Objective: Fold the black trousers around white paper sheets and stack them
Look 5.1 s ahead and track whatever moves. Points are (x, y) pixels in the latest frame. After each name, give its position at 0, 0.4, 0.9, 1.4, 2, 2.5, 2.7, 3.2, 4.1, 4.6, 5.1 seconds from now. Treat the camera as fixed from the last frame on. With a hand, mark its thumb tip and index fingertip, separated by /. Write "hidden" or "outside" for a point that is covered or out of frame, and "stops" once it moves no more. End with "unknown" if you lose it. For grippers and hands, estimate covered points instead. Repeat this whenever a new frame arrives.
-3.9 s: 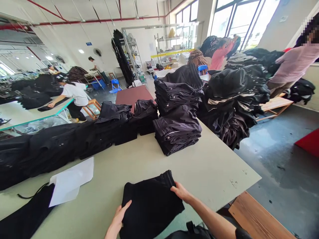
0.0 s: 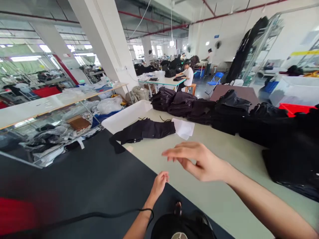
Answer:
white paper sheet: (182, 130) (182, 130) (182, 130) (182, 130) (182, 130) (182, 130) (182, 130) (182, 130) (182, 130) (182, 130) (170, 130)
left hand: (170, 172)/(170, 173) (165, 185)/(165, 167) outside outside (211, 204)/(224, 216) (203, 191)/(217, 194) (212, 194)/(222, 200) (226, 201)/(239, 208) (210, 184)/(217, 180) (173, 142)/(174, 143) (164, 129)/(163, 130)
right hand: (179, 161)/(158, 159) (180, 189)/(159, 187) outside outside (227, 233)/(194, 204) (215, 215)/(196, 206) (225, 219)/(203, 207) (240, 228)/(214, 202) (222, 190)/(198, 185) (187, 153)/(184, 153) (201, 178)/(201, 182)

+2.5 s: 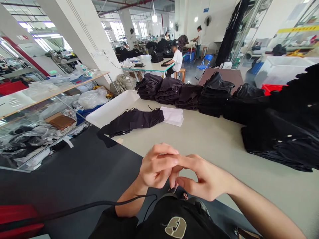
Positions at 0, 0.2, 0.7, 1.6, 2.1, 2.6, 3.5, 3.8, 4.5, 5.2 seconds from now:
white paper sheet: (171, 116) (171, 116) (171, 116) (171, 116) (171, 116) (159, 118) (156, 114) (155, 114) stops
left hand: (169, 163)/(178, 163) (176, 165)/(182, 167) (188, 168)/(194, 171) (183, 158)/(187, 154) (159, 128)/(160, 129) (153, 117)/(152, 119) (150, 108)/(149, 108) unknown
right hand: (179, 181)/(161, 176) (186, 182)/(167, 176) (198, 186)/(176, 170) (189, 161)/(171, 160) (173, 137)/(171, 138) (189, 158)/(189, 161) stops

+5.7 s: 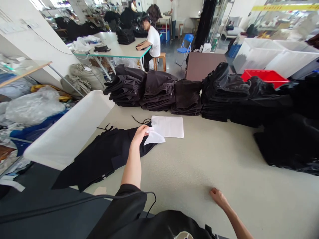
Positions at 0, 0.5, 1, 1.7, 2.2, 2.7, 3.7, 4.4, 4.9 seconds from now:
black trousers: (106, 153) (106, 153) (106, 153) (112, 149) (149, 179) (170, 183) (188, 191) (204, 196) (204, 196)
white paper sheet: (155, 136) (173, 129) (179, 131) (167, 137) (167, 137) (167, 137) (205, 146) (204, 182) (181, 169)
left hand: (149, 127)/(149, 128) (173, 126)/(174, 123) (181, 136)/(180, 130) (155, 137)/(153, 134) (198, 224)/(198, 196) outside/(229, 218) (220, 160)/(216, 156) (230, 189)/(228, 181) unknown
right hand: (211, 191)/(212, 196) (212, 192)/(211, 196) (212, 193)/(211, 196) (211, 192)/(210, 195) (207, 191)/(199, 194) (215, 196)/(211, 190) (255, 214)/(246, 205) (252, 183)/(234, 176) (207, 173)/(195, 170)

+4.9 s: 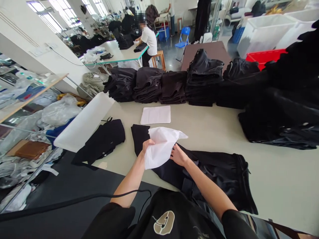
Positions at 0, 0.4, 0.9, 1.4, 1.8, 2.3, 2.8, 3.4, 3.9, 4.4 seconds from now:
black trousers: (199, 173) (199, 173) (199, 173) (199, 173) (199, 173) (199, 173) (199, 173) (178, 171) (186, 171) (186, 170)
white paper sheet: (162, 146) (163, 138) (178, 134) (176, 129) (177, 126) (177, 127) (174, 124) (177, 120) stops
right hand: (175, 143)/(167, 143) (172, 137)/(171, 136) (190, 132)/(191, 136) (186, 128)/(186, 129) (187, 123)/(188, 123) (188, 125)/(189, 125) (184, 118)/(186, 117) (213, 160)/(213, 157) (234, 161)/(231, 159) (221, 151)/(221, 151)

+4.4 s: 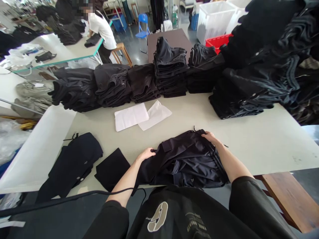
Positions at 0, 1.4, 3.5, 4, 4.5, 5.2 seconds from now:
black trousers: (177, 161) (177, 152) (171, 154) (168, 155) (163, 156) (166, 155)
left hand: (154, 154)/(155, 152) (99, 151)/(99, 149) (65, 187)/(67, 183) (121, 176)/(117, 168) (135, 170)/(135, 161) (168, 166)/(171, 165)
right hand: (201, 135)/(201, 135) (195, 151)/(195, 141) (186, 162)/(183, 155) (180, 157)/(178, 148) (192, 156)/(189, 152) (225, 141)/(225, 141)

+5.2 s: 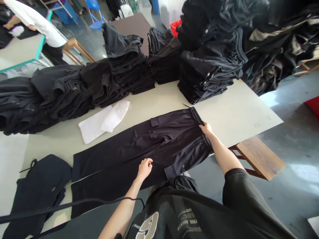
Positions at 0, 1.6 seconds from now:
black trousers: (147, 154) (141, 157)
left hand: (149, 164)/(152, 162) (148, 184)/(152, 174)
right hand: (199, 125)/(199, 125) (202, 131)/(203, 132)

